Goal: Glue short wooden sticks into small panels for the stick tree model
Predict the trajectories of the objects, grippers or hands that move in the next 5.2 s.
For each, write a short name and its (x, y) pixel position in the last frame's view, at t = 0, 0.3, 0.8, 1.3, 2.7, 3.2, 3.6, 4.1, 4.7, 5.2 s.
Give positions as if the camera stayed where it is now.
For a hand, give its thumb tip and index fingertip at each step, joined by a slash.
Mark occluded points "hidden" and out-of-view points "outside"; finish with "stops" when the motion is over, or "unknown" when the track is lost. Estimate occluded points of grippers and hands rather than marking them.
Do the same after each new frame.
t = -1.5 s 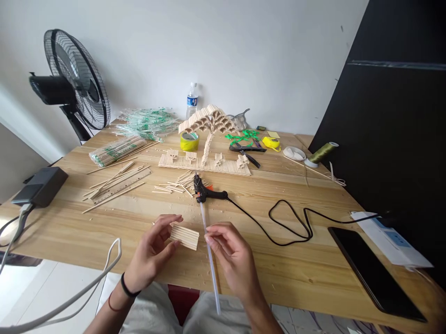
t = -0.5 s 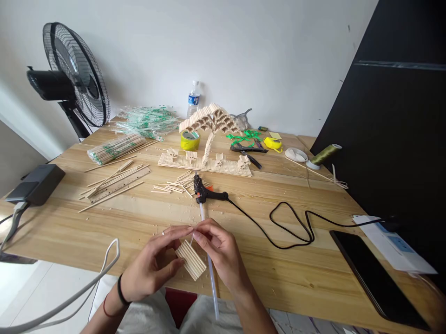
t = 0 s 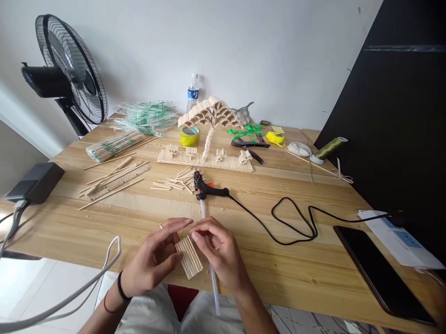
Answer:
small wooden stick panel: (189, 257) (185, 252) (183, 249) stops
left hand: (182, 252)/(189, 223) (178, 243)/(184, 220) (178, 241)/(184, 226) (177, 238)/(181, 228) (177, 237)/(180, 230) stops
right hand: (193, 232)/(190, 237) (192, 233)/(188, 237) (191, 233)/(190, 245) (188, 234)/(187, 240) (195, 232)/(195, 243) (192, 234)/(191, 246) (204, 230)/(204, 240) (198, 228)/(196, 235) (202, 230)/(209, 245) (190, 245)/(196, 218)

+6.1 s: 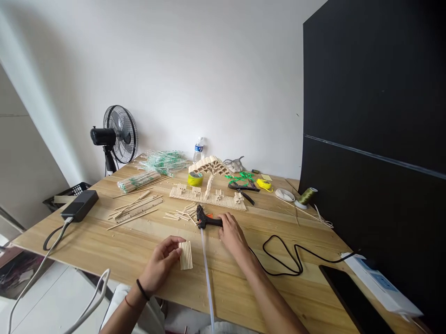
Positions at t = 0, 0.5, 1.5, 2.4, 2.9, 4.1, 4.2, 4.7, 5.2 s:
small wooden stick panel: (186, 255) (184, 251) (185, 247) (186, 246) (182, 245) (189, 250) stops
black hot glue gun: (205, 220) (225, 212) (217, 245) (216, 261) (218, 254) (224, 260) (225, 261) (222, 266) (222, 268)
left hand: (183, 247)/(185, 243) (182, 242)/(182, 237) (188, 258)/(185, 233) (189, 258)/(185, 230) (187, 257)/(183, 229) (190, 268)/(188, 233) (190, 267)/(188, 233) stops
right hand: (223, 229)/(213, 218) (227, 220)/(224, 215) (221, 254)/(213, 260) (219, 273)/(216, 283) (221, 267)/(218, 284) (221, 270)/(214, 272) (220, 271)/(215, 278) (222, 273)/(215, 285) (223, 274)/(220, 292)

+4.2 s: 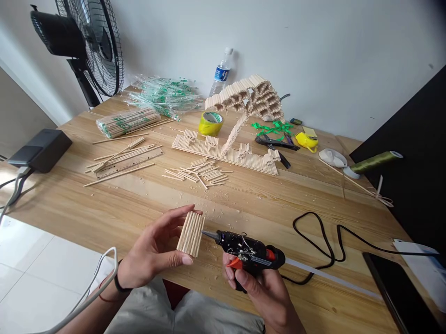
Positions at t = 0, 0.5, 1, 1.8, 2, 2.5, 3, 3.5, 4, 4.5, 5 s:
black hot glue gun: (248, 253) (241, 259) (241, 260) (241, 256) (241, 256) (242, 251) (242, 248) (245, 244) (245, 247) (239, 253) (239, 256)
left hand: (191, 261)/(192, 207) (189, 256)/(189, 204) (190, 258)/(190, 205) (190, 258)/(189, 204) (191, 260)/(191, 205) (191, 262)/(190, 206) (191, 264)/(192, 208) (192, 262)/(192, 207) (191, 260)/(192, 209) (190, 254)/(191, 209) (189, 249)/(191, 208)
right hand: (238, 268)/(226, 266) (241, 271)/(225, 274) (243, 272)/(231, 282) (241, 266)/(231, 275) (241, 265)/(231, 274) (241, 260)/(231, 267) (242, 256)/(233, 265) (242, 250)/(233, 260) (242, 255)/(223, 255) (231, 259)/(220, 261) (231, 264)/(221, 268)

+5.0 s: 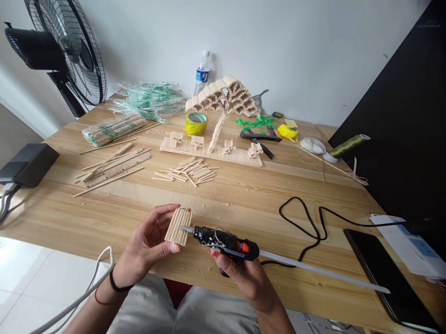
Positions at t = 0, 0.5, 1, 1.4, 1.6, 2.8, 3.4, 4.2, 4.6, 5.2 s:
black hot glue gun: (226, 246) (225, 245) (234, 238) (228, 244) (227, 253) (229, 254) (227, 252) (230, 242) (232, 240) (226, 245)
right hand: (217, 253)/(212, 260) (216, 251)/(211, 258) (223, 240)/(216, 246) (216, 248)/(213, 254) (217, 263)/(211, 243) (221, 265)/(215, 243) (221, 262)/(215, 255) (221, 244)/(212, 249) (222, 244)/(212, 246) (216, 251)/(213, 259)

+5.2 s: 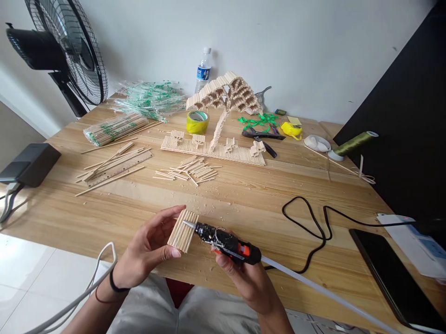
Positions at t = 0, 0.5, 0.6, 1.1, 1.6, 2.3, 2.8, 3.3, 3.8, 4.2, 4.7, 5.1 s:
small wooden stick panel: (183, 231) (182, 228) (183, 228) (181, 227) (184, 230) (185, 233) (183, 233) (180, 228) (177, 225) (178, 228) (174, 225) (174, 227)
left hand: (183, 250)/(186, 208) (182, 248)/(182, 206) (182, 249)/(181, 206) (182, 249)/(181, 206) (184, 250)/(183, 206) (183, 253)/(187, 208) (183, 252)/(186, 208) (180, 249)/(182, 207) (173, 240)/(177, 198) (160, 218)/(185, 233) (185, 255)/(188, 232) (181, 249)/(187, 224)
right hand: (218, 252)/(215, 259) (221, 259)/(213, 260) (221, 260)/(213, 260) (219, 263)/(212, 260) (222, 253)/(210, 235) (222, 260)/(216, 260) (217, 248)/(213, 249) (217, 250)/(216, 253) (217, 254)/(213, 255) (216, 255)/(211, 252) (214, 258)/(209, 253) (216, 252)/(212, 254)

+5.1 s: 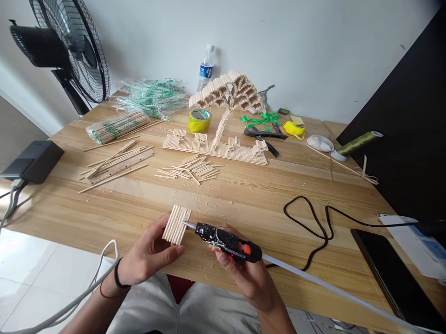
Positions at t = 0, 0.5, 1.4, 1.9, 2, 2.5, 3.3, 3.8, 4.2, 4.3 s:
left hand: (183, 246)/(189, 222) (183, 255)/(186, 235) (184, 268)/(195, 234) (185, 263)/(195, 235) (186, 262)/(193, 236) (179, 259)/(168, 225) (182, 256)/(184, 206) stops

